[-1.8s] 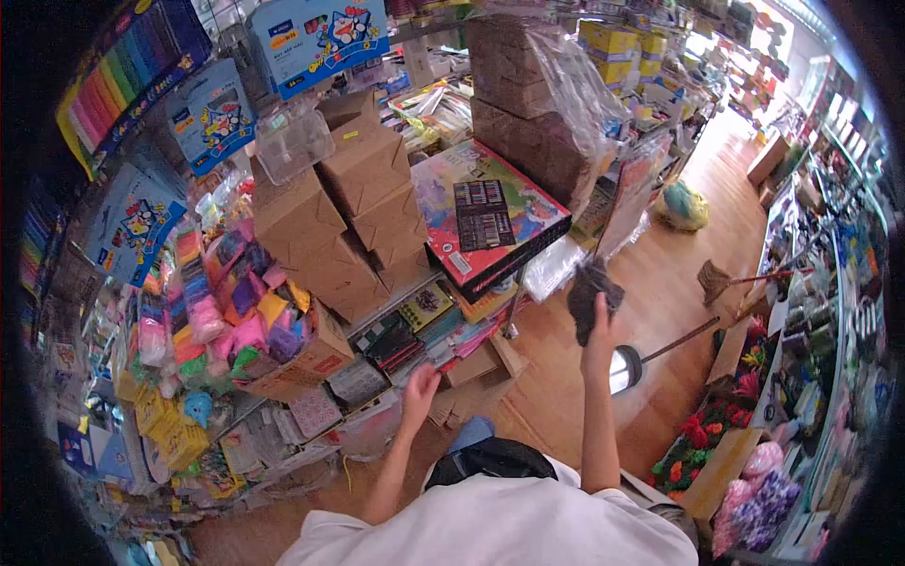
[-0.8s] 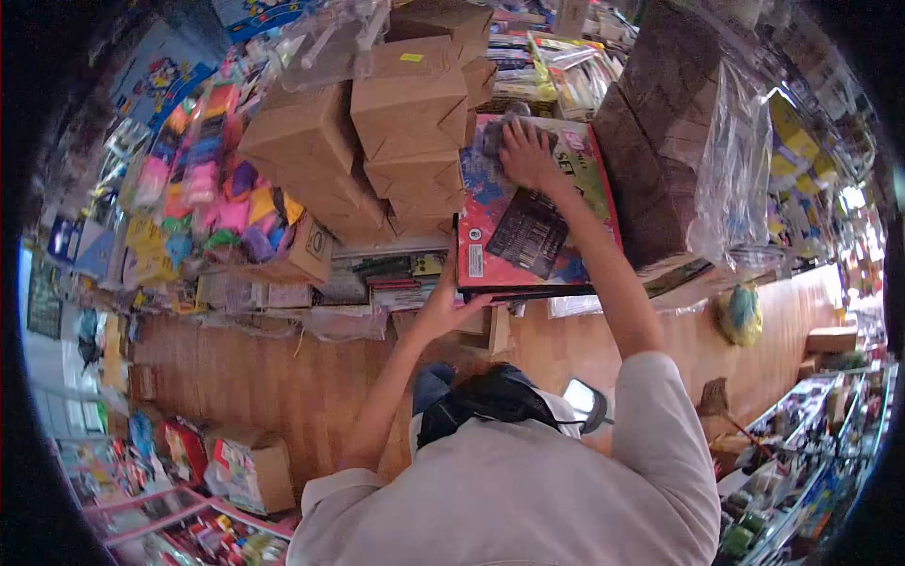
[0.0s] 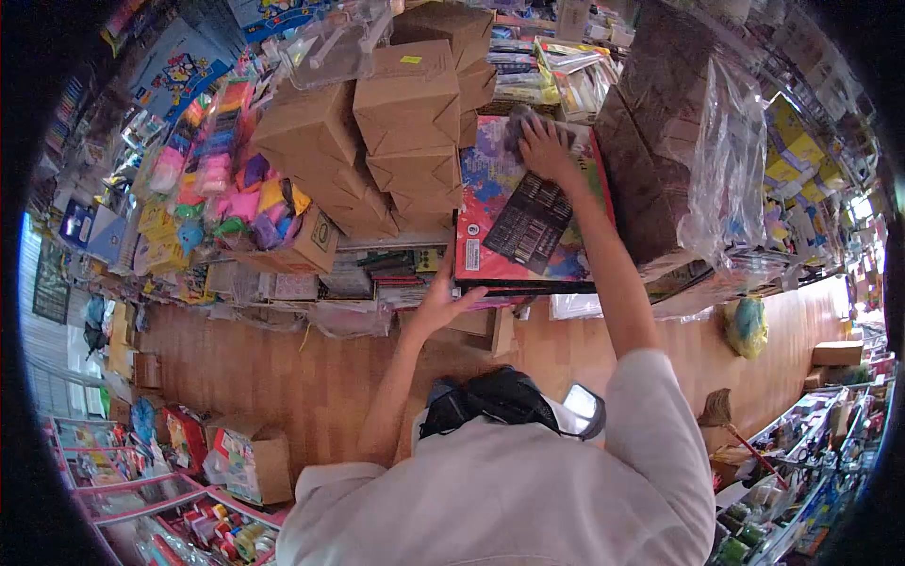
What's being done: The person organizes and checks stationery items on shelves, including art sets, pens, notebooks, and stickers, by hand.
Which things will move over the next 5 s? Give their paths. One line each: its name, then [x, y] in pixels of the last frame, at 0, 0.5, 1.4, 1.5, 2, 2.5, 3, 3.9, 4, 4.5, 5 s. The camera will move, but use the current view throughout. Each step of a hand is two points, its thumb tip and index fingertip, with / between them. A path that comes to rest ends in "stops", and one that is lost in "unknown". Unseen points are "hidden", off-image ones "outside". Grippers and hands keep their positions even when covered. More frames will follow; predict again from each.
dark gray cleaning cloth: [534, 134] [564, 247] [579, 196] [571, 159] [585, 247] [559, 140] [580, 184] [517, 128] [507, 120] [493, 226] [504, 234]
right hand: [520, 144]/[525, 122] [550, 268]/[546, 232] [564, 212]/[569, 185] [554, 167]/[560, 144] [566, 261]/[567, 226] [542, 146]/[547, 125] [560, 196]/[565, 168] [499, 142]/[498, 120] [491, 130]/[484, 109] [493, 251]/[480, 219] [494, 256]/[480, 226]

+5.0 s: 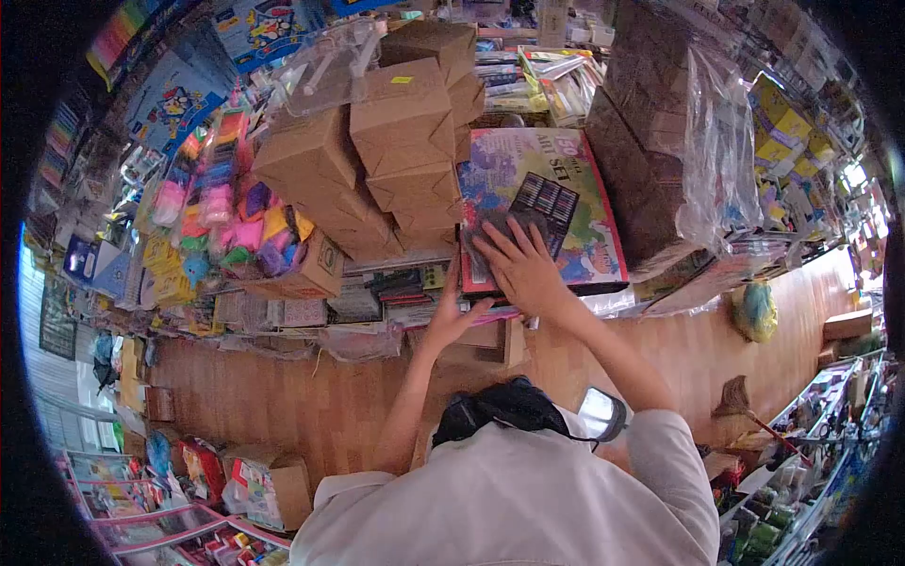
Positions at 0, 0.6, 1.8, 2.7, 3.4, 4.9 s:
dark gray cleaning cloth: [506, 243] [553, 138] [588, 250] [560, 252] [515, 166] [535, 159]
right hand: [499, 266]/[483, 237] [538, 147]/[533, 125] [566, 270]/[564, 236] [545, 277]/[534, 244] [499, 184]/[494, 158] [517, 166]/[520, 142]

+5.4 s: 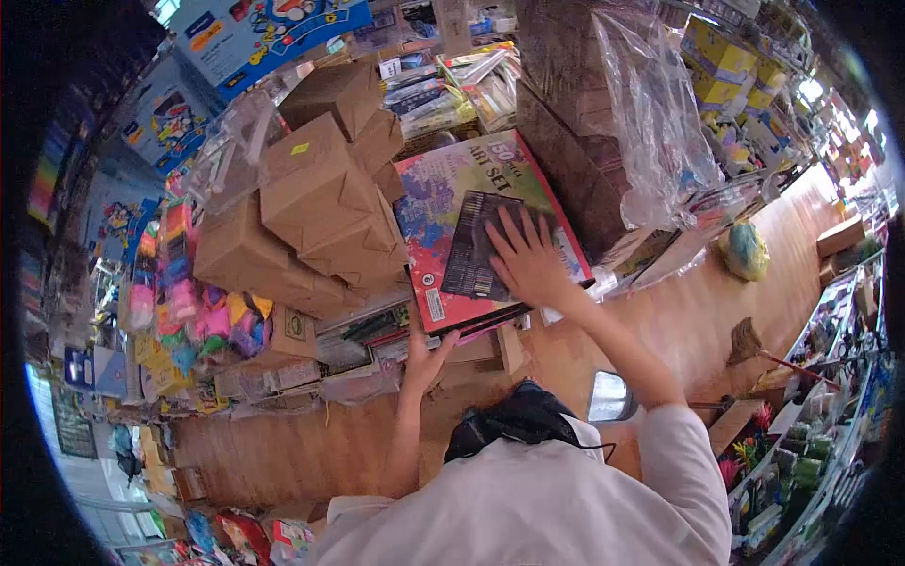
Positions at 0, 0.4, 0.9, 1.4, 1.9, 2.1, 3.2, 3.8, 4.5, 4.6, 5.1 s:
dark gray cleaning cloth: [519, 233] [513, 177] [524, 213] [499, 158] [477, 164] [471, 159] [432, 218] [446, 264] [528, 268] [551, 248] [552, 261]
right hand: [497, 262]/[493, 227] [492, 195]/[491, 164] [505, 239]/[503, 206] [486, 174]/[485, 148] [463, 177]/[458, 153] [453, 174]/[450, 149] [434, 229]/[431, 202] [450, 277]/[437, 251] [511, 282]/[499, 255] [526, 266]/[520, 238] [530, 279]/[523, 254]

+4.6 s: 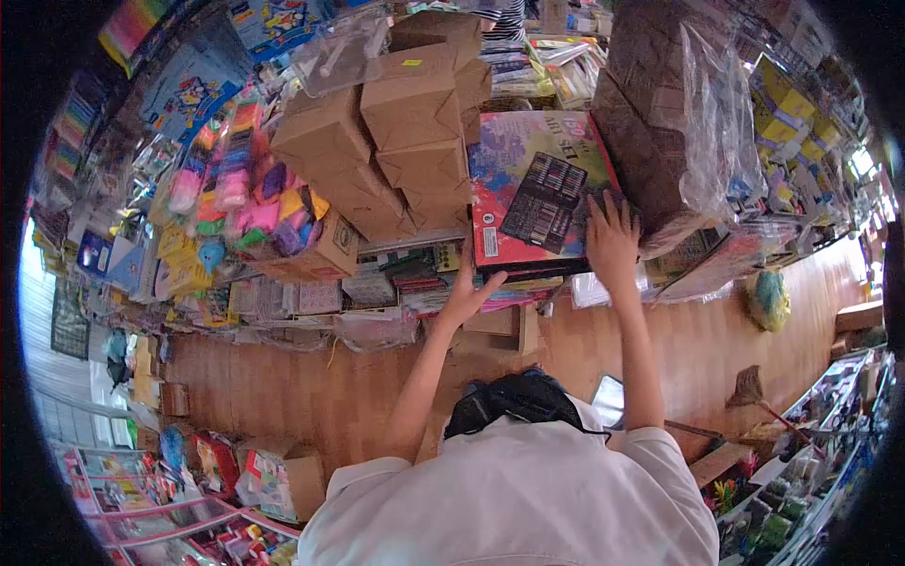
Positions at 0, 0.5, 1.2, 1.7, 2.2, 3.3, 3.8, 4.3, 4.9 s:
dark gray cleaning cloth: [608, 215] [608, 227] [664, 391] [707, 364] [715, 366] [757, 308] [766, 304] [776, 294] [810, 225]
small yellow and white box: hidden hidden [750, 167] [750, 167] [750, 167] [751, 162] [743, 157] [753, 155] [781, 242]
left hand: [504, 277]/[475, 236] [504, 278]/[487, 241] [544, 332]/[521, 302] [675, 343]/[671, 317] [720, 335]/[718, 317] [776, 182]/[757, 165] [767, 163]/[747, 154] [773, 160]/[763, 158] [794, 249]/[786, 240]
right hand: [583, 227]/[583, 199] [585, 238]/[583, 213] [659, 397]/[666, 387] [709, 367]/[708, 363] [719, 366]/[717, 363] [762, 304]/[757, 305] [768, 300]/[764, 301] [777, 291]/[772, 290] [811, 236]/[814, 218]

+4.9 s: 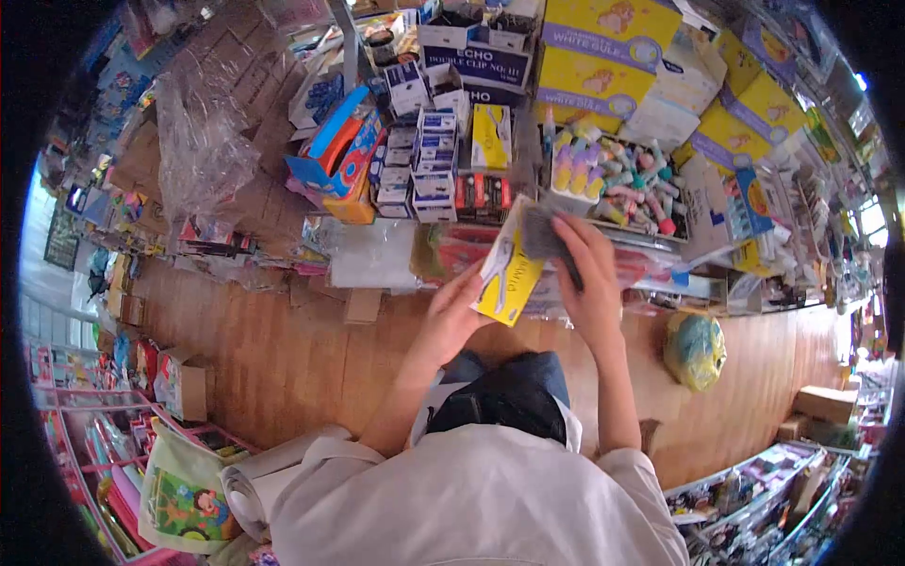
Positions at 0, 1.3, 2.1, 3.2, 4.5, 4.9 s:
dark gray cleaning cloth: [549, 238] [496, 245] [522, 286] [511, 258] [598, 341] [618, 331]
small yellow and white box: [511, 263] [490, 283] [511, 250] [507, 308] [575, 263] [651, 254]
left hand: [474, 279]/[493, 259] [474, 314]/[478, 284] [491, 298]/[492, 271] [488, 322]/[497, 290] [585, 297]/[569, 254] [602, 273]/[612, 260]
right hand: [562, 264]/[560, 224] [507, 282]/[497, 244] [522, 327]/[511, 295] [506, 296]/[502, 251] [574, 342]/[600, 296] [658, 290]/[655, 290]

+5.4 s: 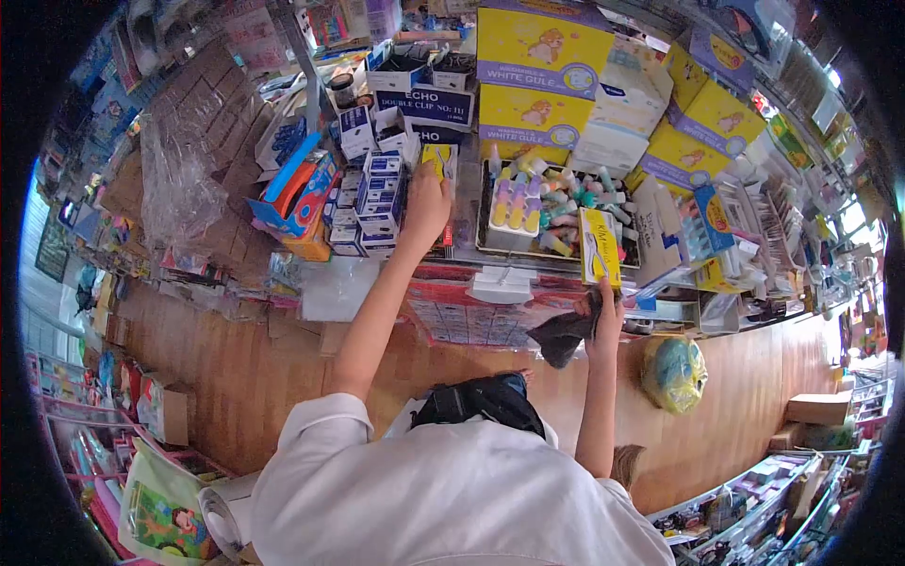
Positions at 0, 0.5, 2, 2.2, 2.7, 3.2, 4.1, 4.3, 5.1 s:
dark gray cleaning cloth: [566, 333] [568, 356] [458, 348] [471, 339] [452, 319] [435, 348] [449, 338] [469, 314] [429, 355]
small yellow and white box: [438, 170] [442, 158] [469, 335] [465, 340] [463, 336] [455, 322] [462, 326] [464, 336] [444, 311]
left hand: [447, 179]/[431, 161] [451, 173]/[432, 158] [436, 321]/[467, 311] [452, 349]/[465, 329] [436, 333]/[463, 322] [427, 336]/[454, 318] [426, 330]/[458, 316] [432, 331]/[463, 321] [416, 314]/[454, 302]
right hand: [607, 279]/[600, 283] [597, 312]/[577, 311] [442, 384]/[452, 320] [488, 349]/[515, 299] [465, 358]/[454, 313] [456, 374]/[438, 335] [475, 363]/[460, 328] [488, 339]/[483, 299] [453, 379]/[431, 352]

